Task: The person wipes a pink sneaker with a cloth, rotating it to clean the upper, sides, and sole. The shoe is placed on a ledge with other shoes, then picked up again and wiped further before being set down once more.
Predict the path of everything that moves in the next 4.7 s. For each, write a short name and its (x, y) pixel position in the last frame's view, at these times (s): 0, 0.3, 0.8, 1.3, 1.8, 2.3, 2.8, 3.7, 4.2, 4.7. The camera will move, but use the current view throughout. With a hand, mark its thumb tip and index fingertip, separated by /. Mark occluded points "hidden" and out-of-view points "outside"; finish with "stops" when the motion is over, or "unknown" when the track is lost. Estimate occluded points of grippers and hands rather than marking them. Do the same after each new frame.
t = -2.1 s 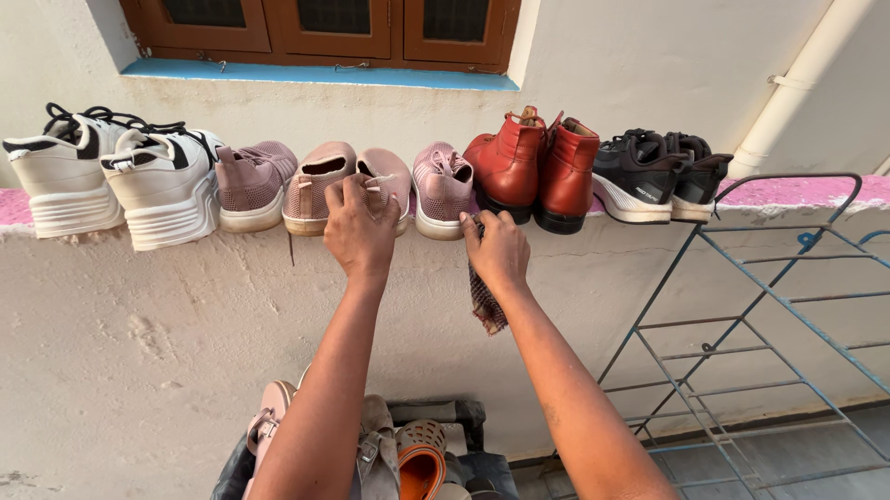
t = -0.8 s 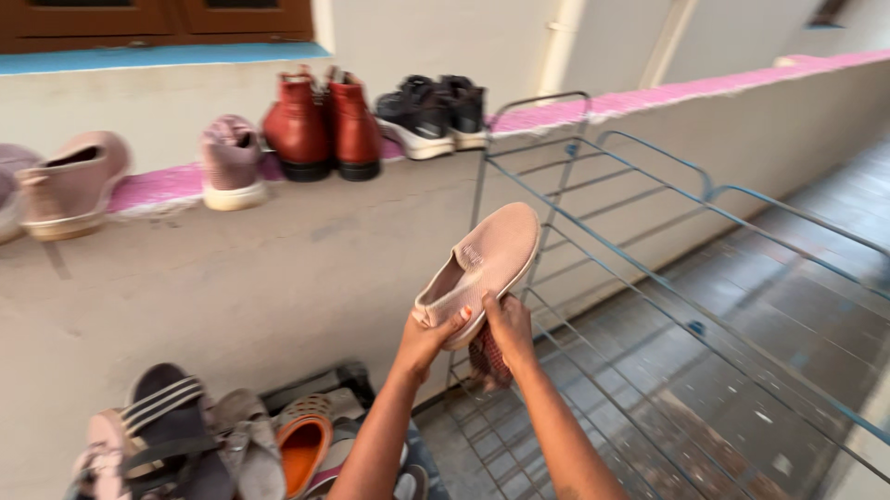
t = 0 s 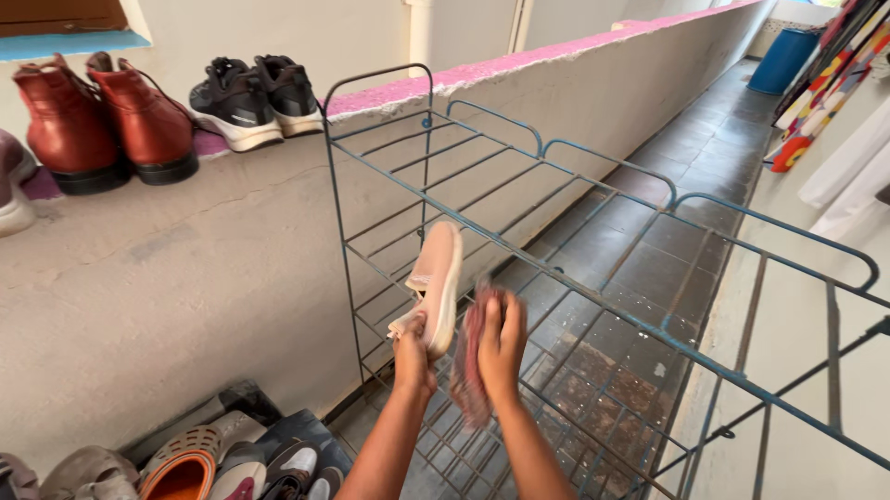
pink slip-on sneaker: (434, 287) (455, 285) (440, 300) (441, 298) (427, 296) (473, 304) (431, 310) (421, 314) (429, 324) (434, 326)
dark red checked cloth: (470, 361) (446, 341) (451, 322) (451, 337) (435, 381) (455, 387) (480, 408) (475, 393) (438, 374) (438, 344)
left hand: (421, 317)/(426, 307) (430, 329)/(441, 313) (422, 335)/(437, 325) (422, 336)/(436, 322) (404, 331)/(411, 312) (425, 331)/(416, 297) (417, 309)/(436, 312) (403, 311)/(413, 311) (409, 317)/(429, 321) (422, 312)/(451, 315)
right hand: (484, 308)/(485, 301) (450, 302)/(455, 298) (446, 279)/(451, 280) (448, 288)/(453, 292) (435, 343)/(440, 344) (482, 326)/(467, 322) (477, 351)/(475, 338) (472, 340)/(478, 338) (449, 359)/(444, 343) (447, 318)/(450, 306)

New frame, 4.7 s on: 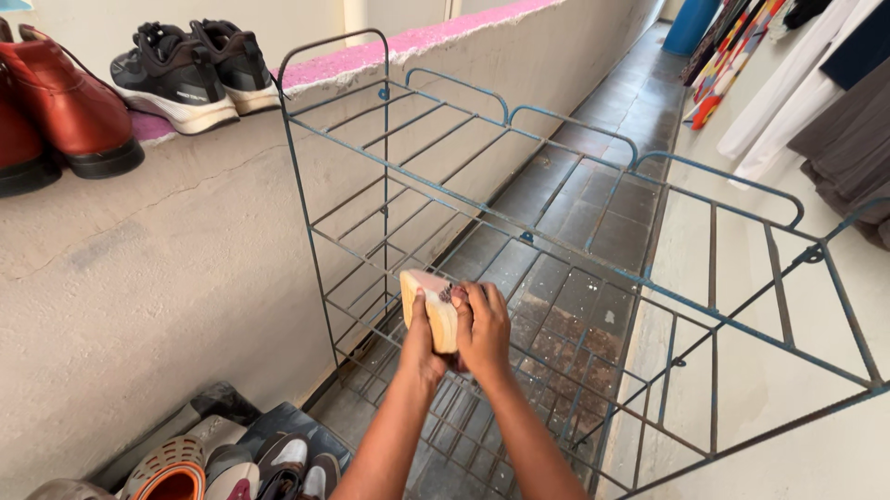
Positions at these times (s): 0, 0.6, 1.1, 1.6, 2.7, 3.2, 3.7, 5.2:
pink slip-on sneaker: (432, 308) (430, 312) (432, 316) (433, 321) (443, 302) (451, 301) (456, 308) (445, 310)
dark red checked cloth: (453, 326) (467, 374) (449, 394) (446, 349) (458, 375) (475, 365) (489, 373) (484, 368)
left hand: (420, 297)/(447, 296) (413, 297)/(439, 293) (411, 298)/(435, 297) (417, 303)/(442, 305) (441, 306)/(438, 301) (442, 302)/(448, 296) (443, 307)/(446, 296) (434, 303)/(431, 283)
right hand: (460, 300)/(460, 288) (454, 307)/(455, 299) (450, 328)/(447, 321) (454, 346)/(453, 334) (461, 316)/(463, 312) (465, 300)/(468, 294) (475, 297)/(479, 297) (467, 311)/(468, 306)

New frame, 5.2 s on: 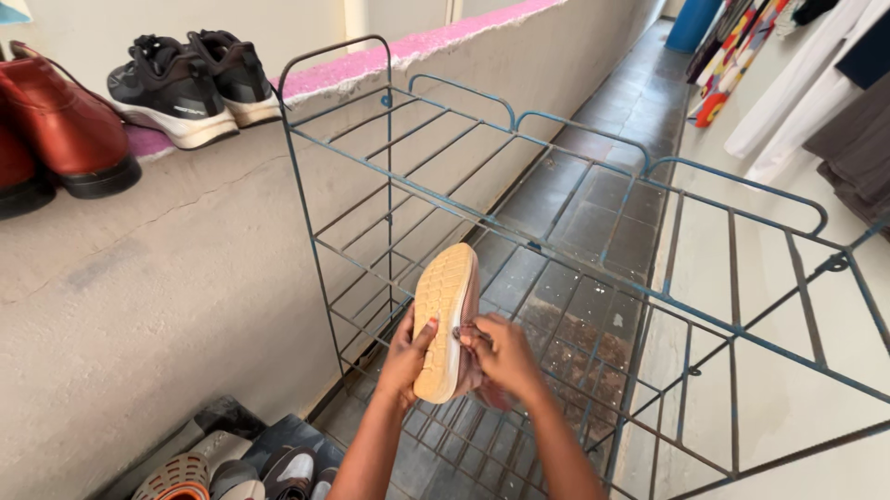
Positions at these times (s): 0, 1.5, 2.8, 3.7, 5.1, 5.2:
pink slip-on sneaker: (446, 321) (459, 320) (441, 339) (449, 337) (450, 343) (451, 358)
dark red checked cloth: (488, 382) (452, 414) (449, 315) (485, 366) (494, 333) (496, 343)
left hand: (435, 315)/(431, 293) (449, 328)/(434, 302) (438, 317)/(426, 324) (457, 326)/(438, 316) (467, 355)/(446, 313) (464, 360)/(451, 328)
right hand: (469, 323)/(470, 316) (473, 326)/(459, 316) (456, 326)/(453, 311) (481, 303)/(476, 294) (493, 294)/(496, 287) (499, 301)/(499, 296)

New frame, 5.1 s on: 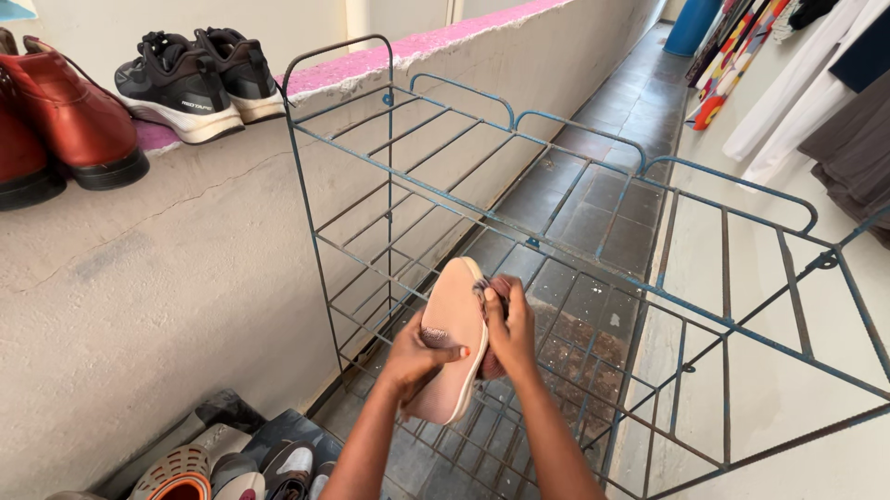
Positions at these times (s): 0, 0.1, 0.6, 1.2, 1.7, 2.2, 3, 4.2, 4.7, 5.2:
pink slip-on sneaker: (451, 340) (451, 355) (445, 365) (439, 360) (435, 358) (434, 359) (444, 353) (453, 370) (447, 366) (444, 374)
dark red checked cloth: (494, 331) (496, 340) (488, 346) (475, 363) (473, 370) (467, 363) (468, 375) (481, 299) (483, 340) (475, 341)
left hand: (467, 352)/(447, 311) (464, 357)/(451, 326) (465, 338)/(448, 310) (453, 350)/(456, 327) (456, 344)/(451, 327) (447, 343)/(453, 322) (451, 337)/(447, 320) (468, 355)/(437, 300) (462, 345)/(434, 295) (456, 337)/(432, 300)
right hand: (493, 292)/(496, 285) (499, 299)/(500, 294) (489, 309)/(489, 308) (477, 305)/(480, 309) (472, 307)/(476, 312) (468, 310)/(477, 315) (480, 313)/(482, 308) (498, 291)/(493, 285) (481, 292)/(488, 294) (471, 297)/(476, 293)

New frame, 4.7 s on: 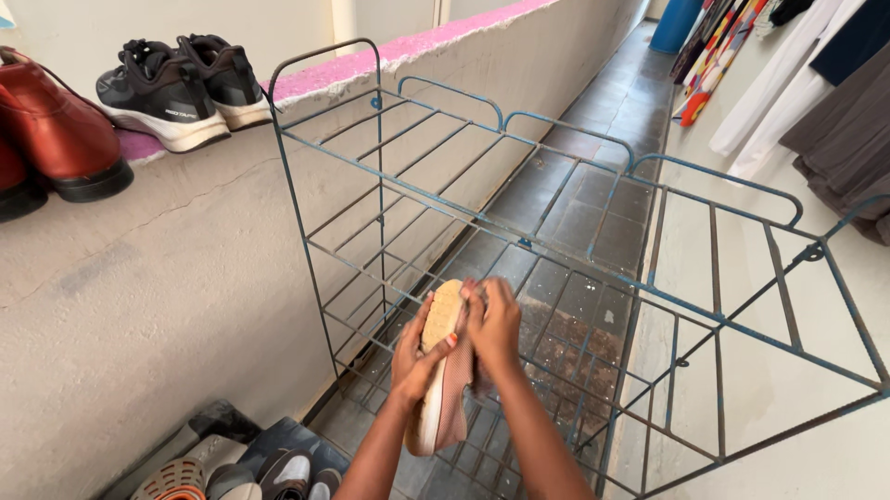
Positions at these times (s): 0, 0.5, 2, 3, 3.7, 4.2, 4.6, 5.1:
dark red checked cloth: (477, 340) (470, 341) (446, 329) (426, 355) (436, 334) (466, 362) (463, 379) (447, 355)
left hand: (457, 346)/(428, 297) (450, 339)/(425, 302) (427, 326)/(426, 306) (412, 318)/(417, 306) (428, 324)/(426, 300) (460, 368)/(439, 303) (456, 361)/(445, 310) (452, 346)/(436, 305)
right hand: (474, 293)/(481, 294) (464, 298)/(469, 294) (448, 322)/(449, 321) (434, 355)/(430, 342) (448, 335)/(444, 323) (466, 310)/(468, 310) (464, 323)/(466, 319) (450, 335)/(454, 326)

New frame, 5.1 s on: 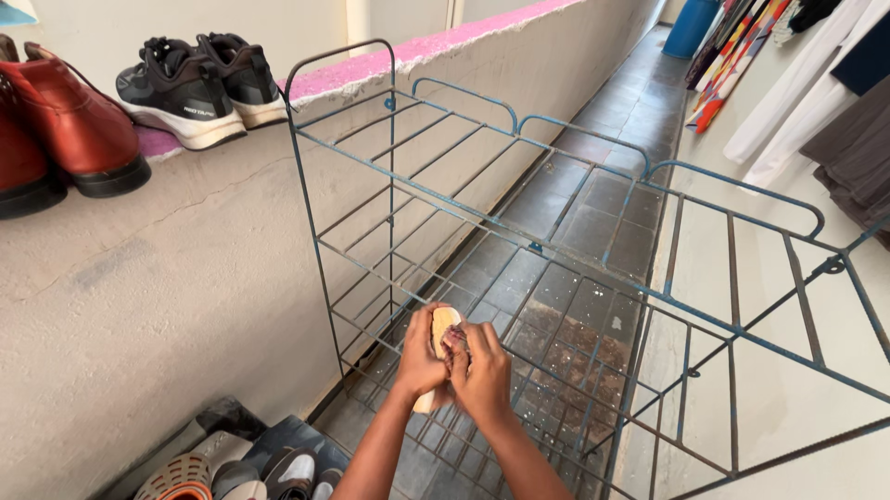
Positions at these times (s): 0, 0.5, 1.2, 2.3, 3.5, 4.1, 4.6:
pink slip-on sneaker: (439, 354) (433, 354) (456, 361) (436, 380) (436, 386) (438, 378) (439, 356)
dark red checked cloth: (453, 354) (444, 372) (482, 377) (464, 370) (447, 296) (446, 292) (468, 329)
left hand: (459, 345)/(443, 302) (452, 337)/(435, 301) (463, 356)/(449, 293) (411, 308)/(416, 300) (411, 297)/(426, 294) (404, 294)/(422, 290) (383, 287)/(397, 284)
right hand: (457, 334)/(461, 325) (449, 327)/(454, 319) (471, 307)/(463, 303) (451, 318)/(454, 309) (444, 298)/(446, 292) (443, 295)/(447, 291) (446, 337)/(455, 321)

